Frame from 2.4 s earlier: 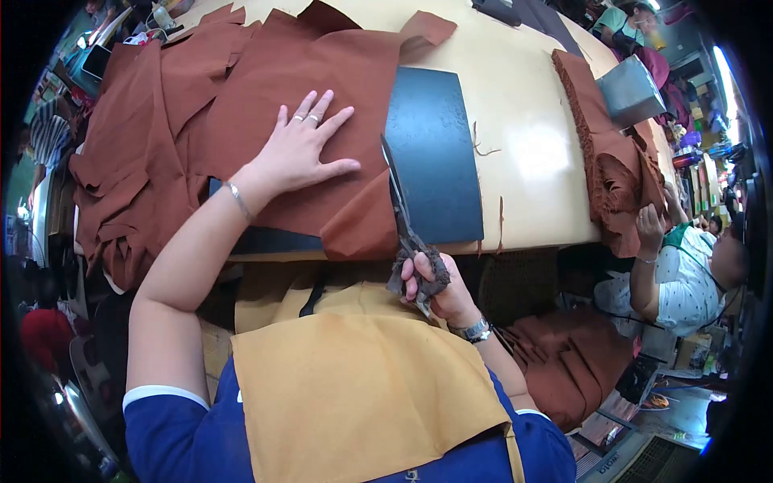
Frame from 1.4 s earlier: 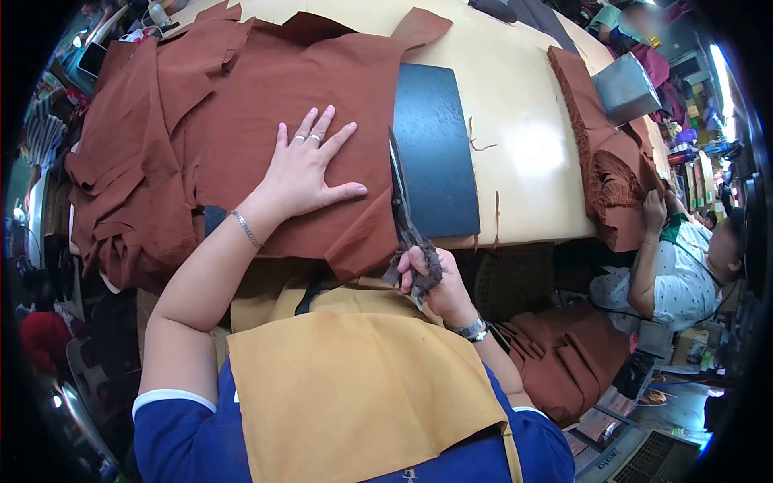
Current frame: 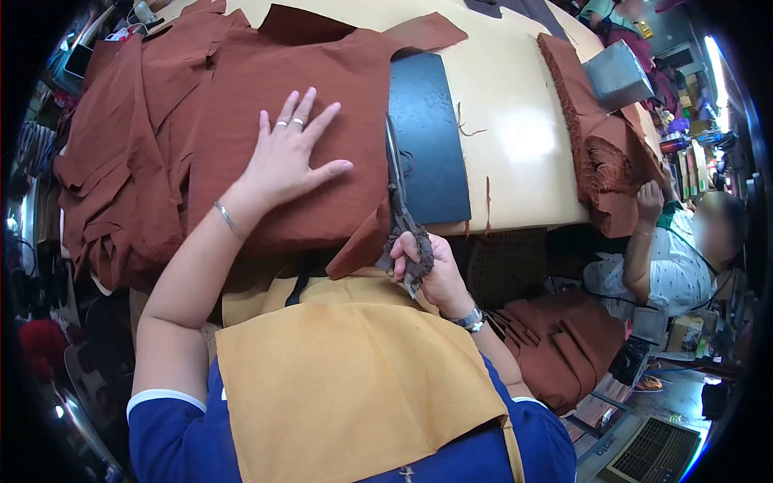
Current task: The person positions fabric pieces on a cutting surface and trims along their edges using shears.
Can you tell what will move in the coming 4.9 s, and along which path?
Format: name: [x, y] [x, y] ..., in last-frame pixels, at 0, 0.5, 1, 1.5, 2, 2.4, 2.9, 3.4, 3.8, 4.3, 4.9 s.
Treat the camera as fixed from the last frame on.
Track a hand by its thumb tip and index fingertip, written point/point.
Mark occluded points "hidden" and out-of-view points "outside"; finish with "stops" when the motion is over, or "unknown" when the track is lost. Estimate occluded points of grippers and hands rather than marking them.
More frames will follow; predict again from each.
rust-brown fabric panel with a narrow strap: [296, 142] hidden hidden hidden [315, 141] [316, 149] [317, 159] [321, 150] [323, 155] [325, 161] [324, 170]
right hand: [407, 233]/[397, 253] [409, 232]/[399, 253] [411, 229]/[400, 251] [410, 227]/[400, 249] [412, 227]/[403, 252] [413, 231]/[407, 254] [416, 237]/[412, 259] [414, 229]/[411, 252] stops

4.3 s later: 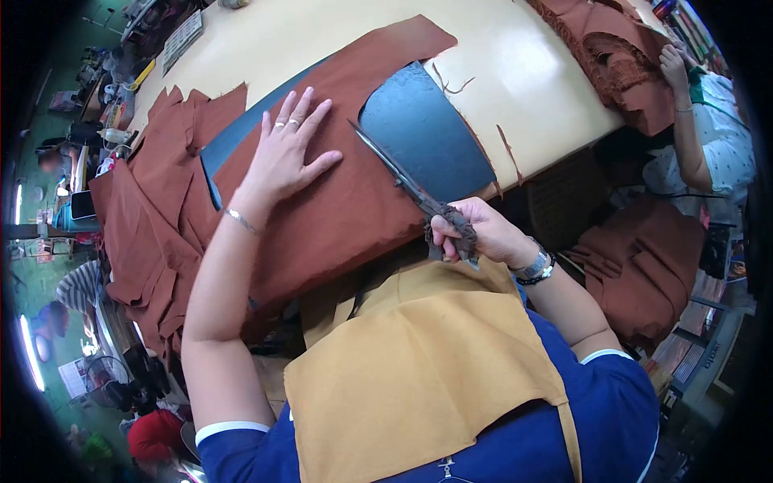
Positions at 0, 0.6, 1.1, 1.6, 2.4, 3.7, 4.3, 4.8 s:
rust-brown fabric panel with a narrow strap: [329, 187] [332, 196] [337, 199] [333, 192] [349, 205] [365, 211] [365, 215] [372, 219]
left hand: [338, 156]/[325, 103] [350, 172]/[326, 113] [364, 178]/[326, 124] [339, 145]/[333, 98] [361, 167]/[331, 117] [370, 169]/[345, 118] [369, 174]/[335, 128] [380, 184]/[342, 139]
right hand: [432, 218]/[441, 241] [429, 219]/[437, 242] [431, 220]/[436, 243] [429, 221]/[434, 242] [429, 219]/[431, 243] [452, 216]/[453, 244] [440, 231]/[443, 253] [436, 231]/[438, 253]

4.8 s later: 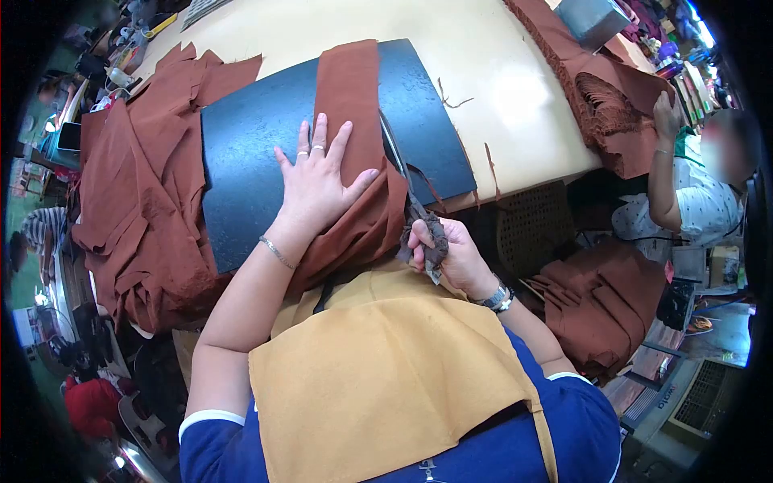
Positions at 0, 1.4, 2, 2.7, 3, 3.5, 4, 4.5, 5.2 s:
large shears with cloth-wrapped handles: [413, 203] [444, 174] [472, 192] [468, 201] [471, 204] [470, 210] [467, 204] stops
rust-brown fabric panel with a narrow strap: [356, 205] [324, 170] [309, 191] [287, 176] [277, 175] [278, 175] [278, 175] [288, 168] [303, 159]
left hand: [371, 174]/[345, 125] [354, 110]/[348, 79] [376, 109]/[385, 96] [357, 148]/[369, 133] [357, 153]/[372, 138] unknown
right hand: [419, 222]/[416, 245] [460, 192]/[441, 211] [496, 209]/[472, 237] [492, 220]/[471, 249] [477, 226]/[473, 246] [470, 236]/[466, 248] [469, 229]/[463, 239] [469, 219]/[466, 237] [466, 211]/[459, 228]

